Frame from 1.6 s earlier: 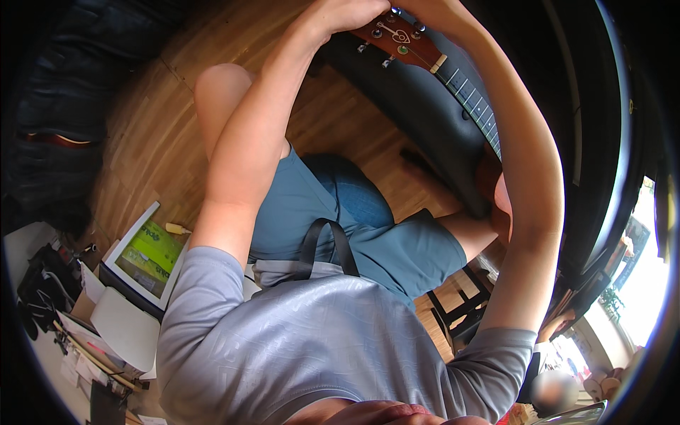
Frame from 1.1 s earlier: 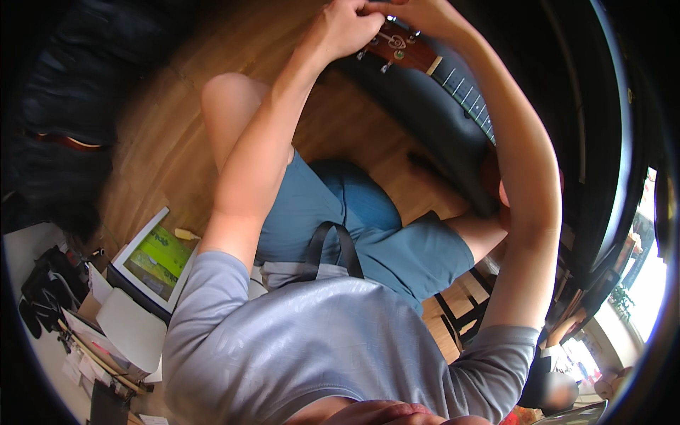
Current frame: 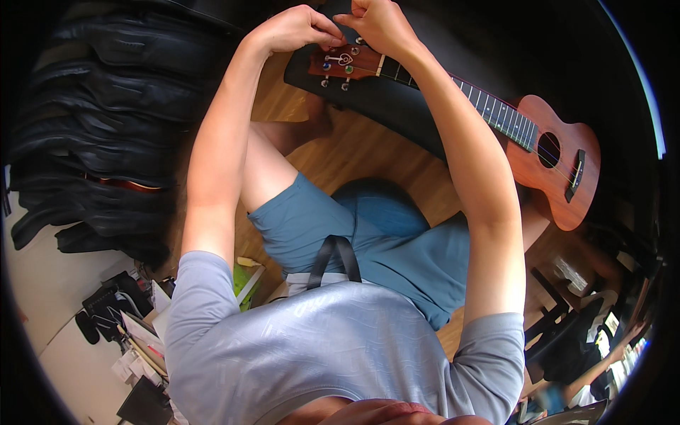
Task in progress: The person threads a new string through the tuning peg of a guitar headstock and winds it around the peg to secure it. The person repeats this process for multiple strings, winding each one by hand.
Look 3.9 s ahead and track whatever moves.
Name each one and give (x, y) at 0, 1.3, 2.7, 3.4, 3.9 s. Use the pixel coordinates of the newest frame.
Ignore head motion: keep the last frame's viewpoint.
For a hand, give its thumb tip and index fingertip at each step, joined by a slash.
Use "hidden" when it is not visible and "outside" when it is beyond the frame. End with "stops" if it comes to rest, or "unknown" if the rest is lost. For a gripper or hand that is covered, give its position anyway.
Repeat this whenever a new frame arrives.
red ukulele string: (467, 81) (469, 73) (454, 77) stops
right hand: (341, 17)/(355, 22) (343, 20)/(364, 26) (350, 28)/(358, 36) (350, 38)/(351, 36) (348, 31)/(359, 39)

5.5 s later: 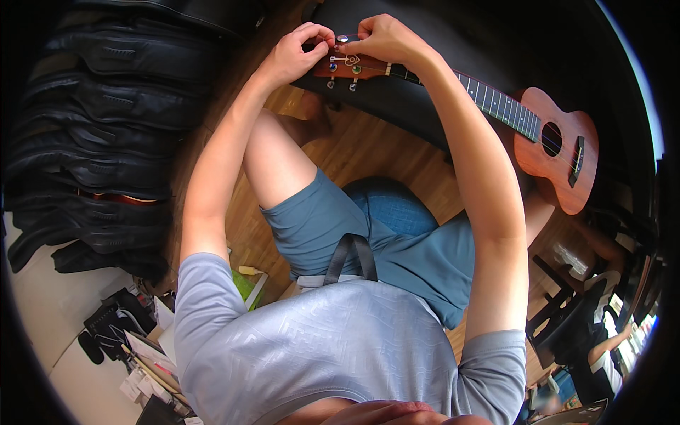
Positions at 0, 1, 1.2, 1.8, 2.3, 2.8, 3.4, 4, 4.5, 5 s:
left hand: (327, 43)/(330, 41) (325, 60)/(324, 54) (333, 62)/(332, 55) (337, 37)/(339, 35) (331, 31)/(336, 27) (322, 36)/(323, 36) (323, 53)/(325, 50) (325, 55)/(329, 48) (338, 43)/(345, 38) (343, 15)/(345, 11)
right hand: (343, 54)/(368, 49) (346, 32)/(368, 31) (348, 29)/(366, 26) (366, 1)/(378, 12) (350, 24)/(362, 23) (339, 50)/(360, 36) (342, 45)/(345, 39) (344, 34)/(344, 38) outside/(371, 7) (354, 2)/(358, 0)

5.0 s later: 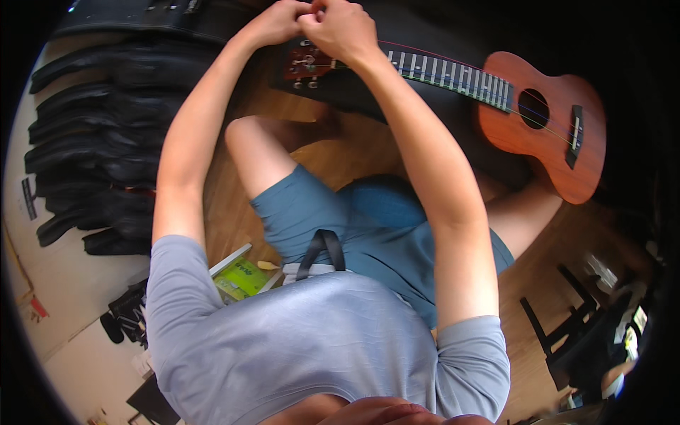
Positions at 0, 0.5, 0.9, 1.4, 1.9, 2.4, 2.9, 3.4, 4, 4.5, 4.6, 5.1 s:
red ukulele string: (427, 51) (432, 48) (421, 44) (420, 44) (423, 44) (425, 45) (424, 49) (423, 46) (393, 51) (374, 59) (372, 58) (368, 62)
silver tuning peg: (304, 44) (304, 44) (304, 44) (304, 44) (304, 44) (304, 44) (304, 44) (304, 44) (301, 57) (292, 73) (287, 72) (295, 68)
left hand: (309, 23)/(313, 18) (304, 30)/(310, 20) (301, 41)/(307, 37) (291, 49)/(296, 45) (289, 59)/(291, 55) (292, 67)/(299, 57) (297, 57)/(301, 49) (283, 44)/(284, 44) (309, 56)/(303, 61) (293, 65)/(302, 62) (284, 65)/(297, 61) (293, 64)/(307, 60)
right hand: (295, 12)/(304, 9) (329, 19)/(340, 15) (318, 15)/(329, 12) (317, 15)/(327, 10) (318, 13)/(328, 7) (301, 31)/(318, 29) (306, 39)/(326, 33) (323, 29)/(331, 31) (321, 38)/(342, 43) (310, 50)/(336, 55) (307, 46)/(336, 51) (309, 42)/(331, 52)

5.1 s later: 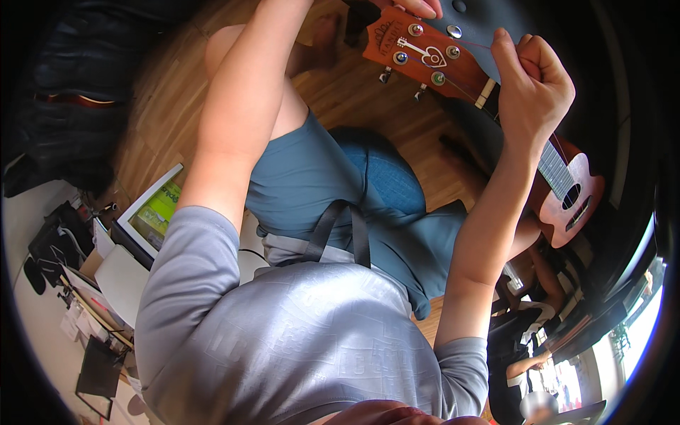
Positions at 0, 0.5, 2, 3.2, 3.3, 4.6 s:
red ukulele string: (556, 138) (556, 140) (558, 152) (496, 55) (497, 55) (561, 138)
left hand: (426, 13)/(434, 17) (436, 17)/(442, 14) (434, 17)/(446, 21) stops
right hand: (497, 30)/(519, 73) (497, 29)/(517, 72) (511, 39)/(531, 83) (509, 38)/(534, 86) (510, 39)/(535, 87) (497, 43)/(525, 86)

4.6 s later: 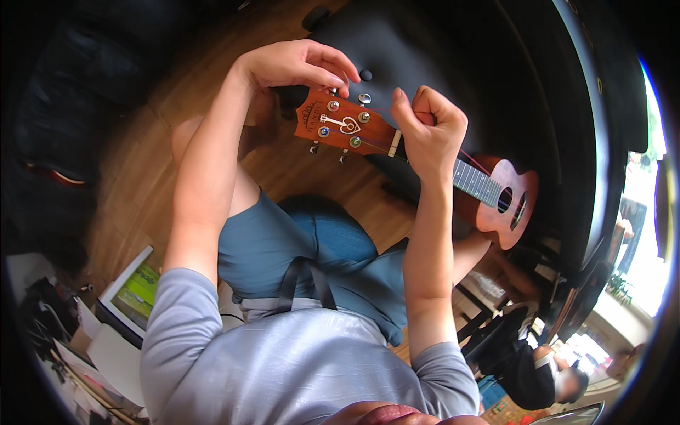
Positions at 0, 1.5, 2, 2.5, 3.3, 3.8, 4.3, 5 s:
red ukulele string: (465, 154) (459, 148) (458, 148) (468, 151) (475, 156) (453, 162) (438, 174) (433, 177)
silver tuning peg: (335, 91) (329, 89) (326, 88) (335, 84) (334, 85) (314, 113) (295, 142) (289, 151)
left hand: (337, 87)/(353, 83) (328, 86)/(339, 83) (334, 89)/(345, 81) (333, 83)/(346, 80) (333, 84)/(347, 75) (324, 115)/(333, 104) (306, 134)/(309, 128) (301, 147)/(301, 139)
right hand: (395, 94)/(425, 123) (387, 94)/(406, 116) (389, 94)/(409, 118) (401, 94)/(422, 121) (406, 97)/(430, 126) (378, 121)/(399, 141) (354, 151)/(376, 163) (354, 164)/(371, 173)

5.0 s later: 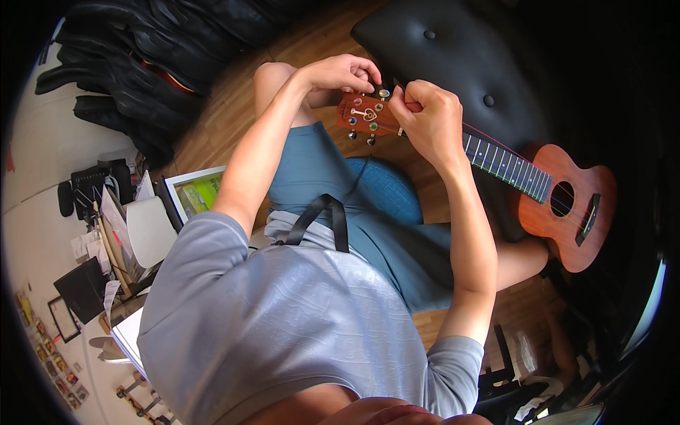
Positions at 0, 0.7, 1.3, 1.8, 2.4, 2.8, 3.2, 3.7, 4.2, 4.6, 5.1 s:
red ukulele string: (478, 131) (480, 129) (482, 129) (481, 129) (483, 128) (486, 132) (490, 133) stops
silver tuning peg: (361, 91) (362, 86) (364, 86) (366, 83) (370, 80) (366, 83) (362, 80) (361, 76) (363, 77) stops
left hand: (371, 90)/(375, 86) (369, 83)/(375, 79) (359, 90)/(371, 84) (360, 95)/(367, 86) (374, 76)/(375, 71) (378, 82)/(380, 79) (367, 77)/(373, 71) (360, 72)/(369, 68) (376, 79)/(379, 74) (359, 71)/(366, 64) (365, 69)/(373, 63)
right hand: (397, 92)/(413, 107) (397, 96)/(411, 106) (401, 94)/(413, 106) (401, 94)/(413, 105) (404, 86)/(424, 102) (404, 90)/(422, 106) (405, 87)/(428, 104) (407, 89)/(421, 101) (408, 87)/(429, 104) (409, 85)/(431, 104) (413, 84)/(434, 102)

